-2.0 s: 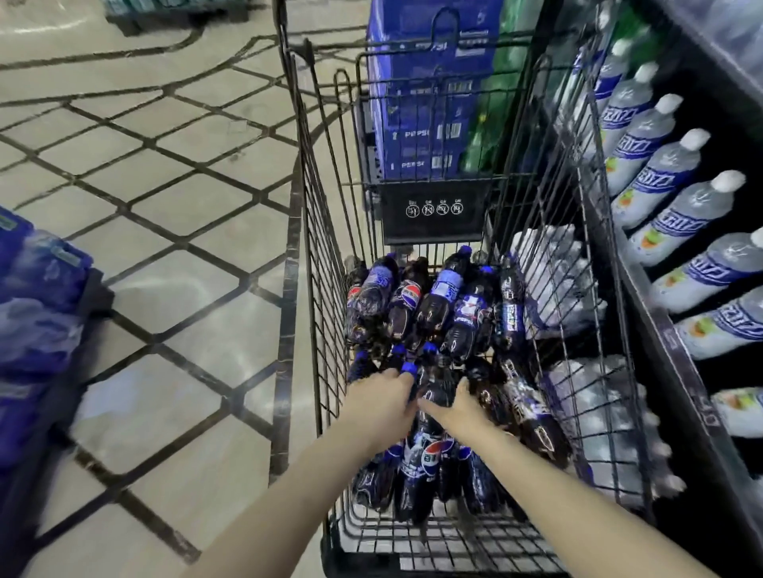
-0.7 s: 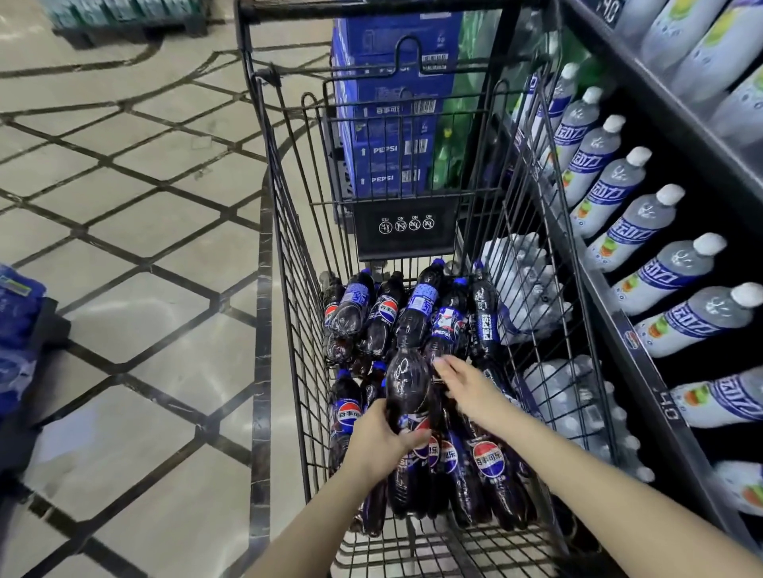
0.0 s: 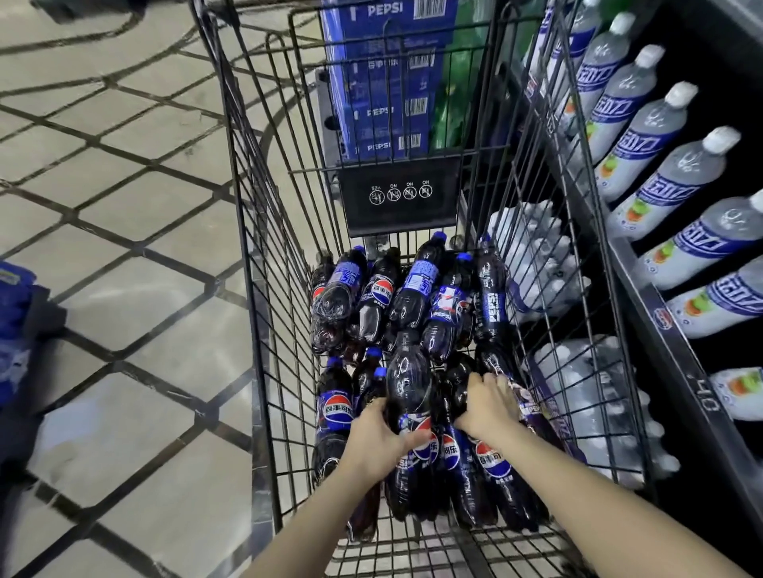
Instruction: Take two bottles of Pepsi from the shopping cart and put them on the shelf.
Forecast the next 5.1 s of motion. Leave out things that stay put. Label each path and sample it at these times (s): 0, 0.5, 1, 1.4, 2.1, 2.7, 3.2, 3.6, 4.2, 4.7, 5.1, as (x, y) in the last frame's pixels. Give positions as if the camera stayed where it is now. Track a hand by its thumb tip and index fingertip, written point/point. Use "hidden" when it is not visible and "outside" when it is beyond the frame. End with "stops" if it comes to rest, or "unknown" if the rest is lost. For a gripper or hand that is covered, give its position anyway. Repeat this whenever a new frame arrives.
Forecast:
black-capped Pepsi bottle: (411, 423) (414, 439) (452, 549) hidden hidden hidden hidden hidden hidden hidden hidden
black-capped Pepsi bottle: (492, 453) (499, 465) outside hidden hidden hidden hidden hidden hidden hidden hidden
left hand: (437, 433)/(402, 404) (436, 442)/(399, 402) (510, 517)/(393, 369) outside/(572, 412) unknown
right hand: (456, 421)/(472, 375) (453, 440)/(467, 369) (519, 381)/(590, 287) outside unknown

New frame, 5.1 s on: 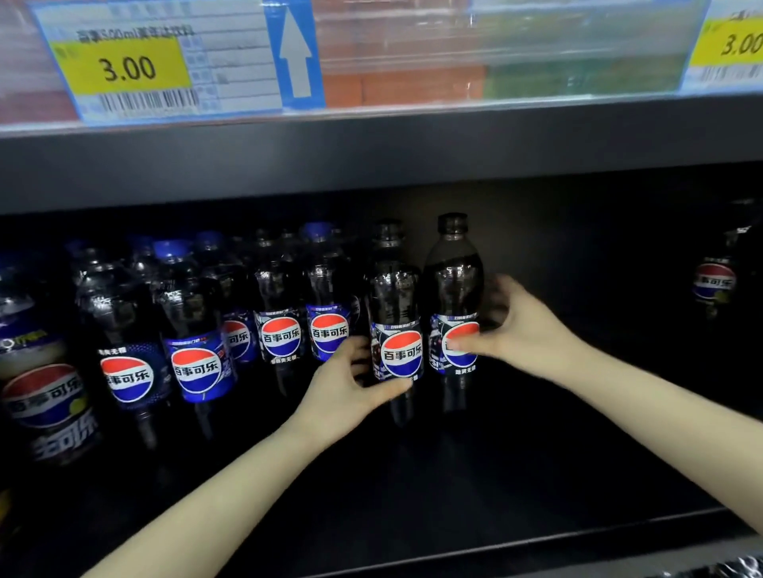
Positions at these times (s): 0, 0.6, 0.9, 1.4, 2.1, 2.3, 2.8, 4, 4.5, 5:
black-capped Pepsi bottle: (396, 336) (389, 314) (387, 305) (387, 296) (382, 296) (382, 296) (382, 296) hidden hidden hidden
black-capped Pepsi bottle: (454, 327) (440, 306) (433, 299) (432, 289) (423, 288) (423, 288) (423, 288) hidden hidden hidden
left hand: (407, 379)/(379, 340) (395, 374)/(377, 366) (394, 357)/(376, 354) (394, 348)/(375, 338) (418, 361)/(400, 351) (368, 357)/(357, 338) unknown
right hand: (446, 345)/(470, 283) (436, 365)/(454, 337) (429, 349)/(449, 325) (429, 339)/(448, 319) (430, 334)/(435, 338) (388, 337)/(388, 331) unknown

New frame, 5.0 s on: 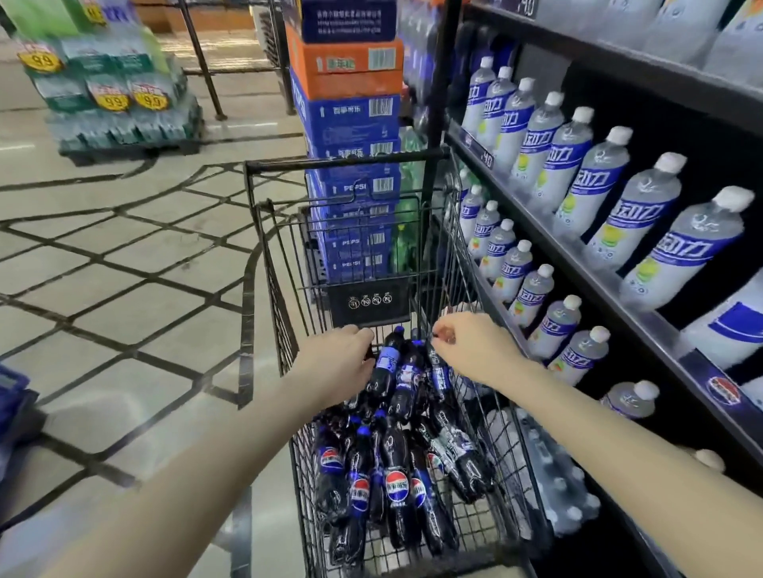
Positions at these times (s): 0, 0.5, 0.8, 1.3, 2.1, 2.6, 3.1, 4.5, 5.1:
black-capped Pepsi bottle with picture label: (463, 450) (463, 450) (463, 450) (451, 440) (377, 393) (359, 429) (360, 431) (431, 442) outside
black-capped Pepsi bottle: (397, 483) (397, 483) (397, 483) (397, 483) (397, 483) (398, 480) (399, 479) (534, 476) outside
left hand: (375, 350)/(369, 334) (389, 372)/(385, 362) (391, 389)/(387, 381) (399, 413)/(393, 405) (397, 382)/(381, 395) (372, 407)/(356, 407) (372, 412)/(356, 411) (471, 434)/(435, 374) outside
right hand: (435, 330)/(430, 328) (443, 407)/(447, 405) (443, 429)/(459, 416) (437, 432)/(456, 432) (379, 411)/(381, 397) (382, 456)/(400, 447) (379, 462)/(399, 450) (528, 439)/(538, 416) outside

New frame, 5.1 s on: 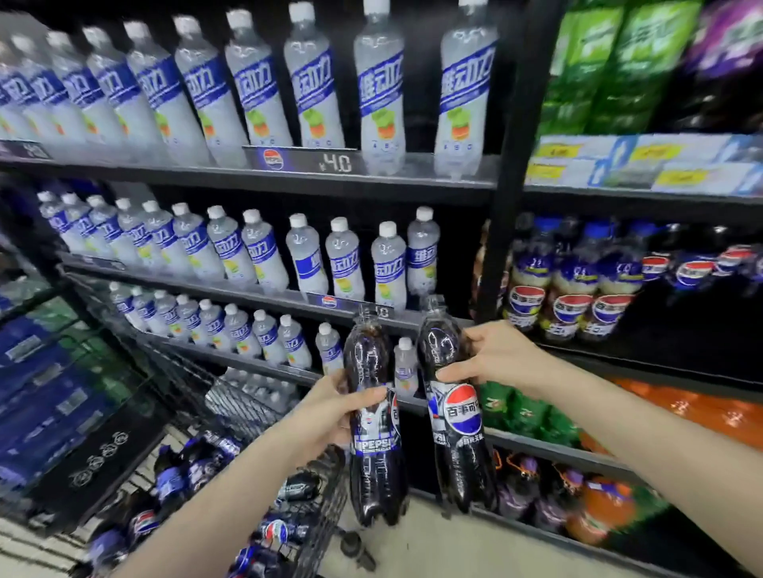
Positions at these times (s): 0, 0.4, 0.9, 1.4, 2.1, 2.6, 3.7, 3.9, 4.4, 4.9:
black-capped Pepsi bottle with picture label: (373, 420) (617, 462) outside outside outside outside outside outside outside outside
black-capped Pepsi bottle: (454, 409) (747, 476) outside outside outside outside outside outside outside outside
left hand: (395, 399)/(386, 382) (652, 440)/(611, 409) outside outside outside outside outside outside outside outside
right hand: (446, 382)/(446, 366) (730, 436)/(721, 420) outside outside outside outside outside outside outside outside

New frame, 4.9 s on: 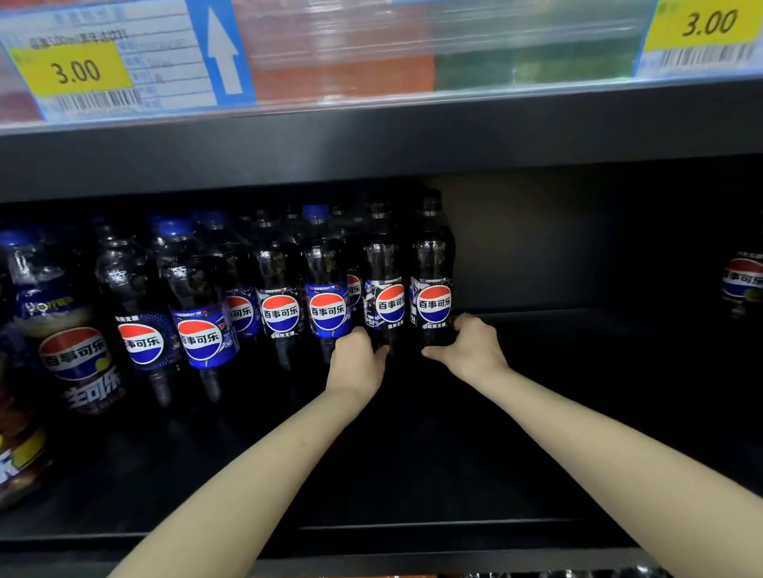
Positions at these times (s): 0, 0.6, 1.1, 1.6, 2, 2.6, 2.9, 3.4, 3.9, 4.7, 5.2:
left hand: (383, 345)/(367, 344) (340, 352)/(321, 337) unknown
right hand: (426, 350)/(447, 328) (392, 324)/(401, 322) unknown

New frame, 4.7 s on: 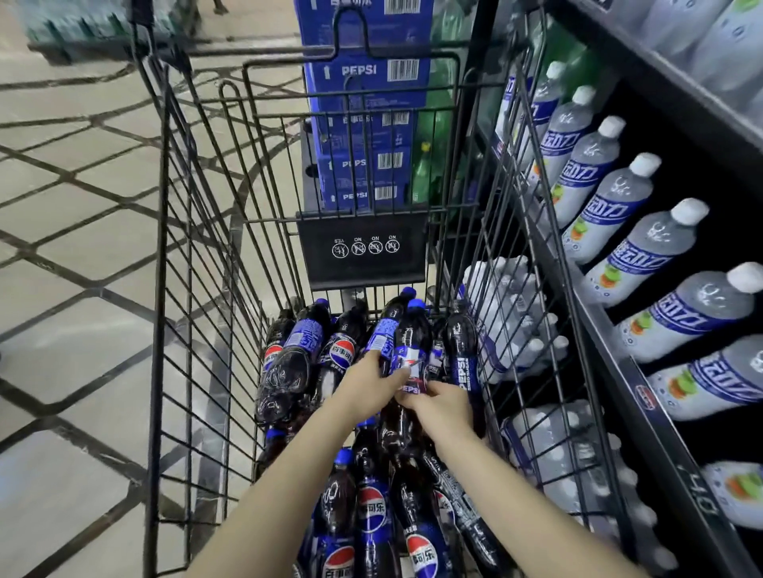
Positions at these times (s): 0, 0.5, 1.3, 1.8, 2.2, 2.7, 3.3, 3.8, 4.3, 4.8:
blue-capped Pepsi bottle: (408, 373) (373, 362) (336, 370) (333, 357) (333, 357) (323, 368) hidden hidden hidden hidden
blue-capped Pepsi bottle: (385, 336) (385, 336) (391, 344) (391, 346) (393, 351) (420, 342) hidden hidden hidden hidden
left hand: (409, 364)/(391, 357) (401, 361)/(356, 348) (353, 356)/(327, 347) (351, 346)/(328, 335) (355, 346)/(323, 334) (346, 360)/(323, 336) unknown
right hand: (392, 394)/(403, 398) (361, 405)/(397, 358) (365, 324)/(407, 321) (370, 334)/(413, 323) (373, 326)/(403, 337) (415, 327)/(428, 311) unknown

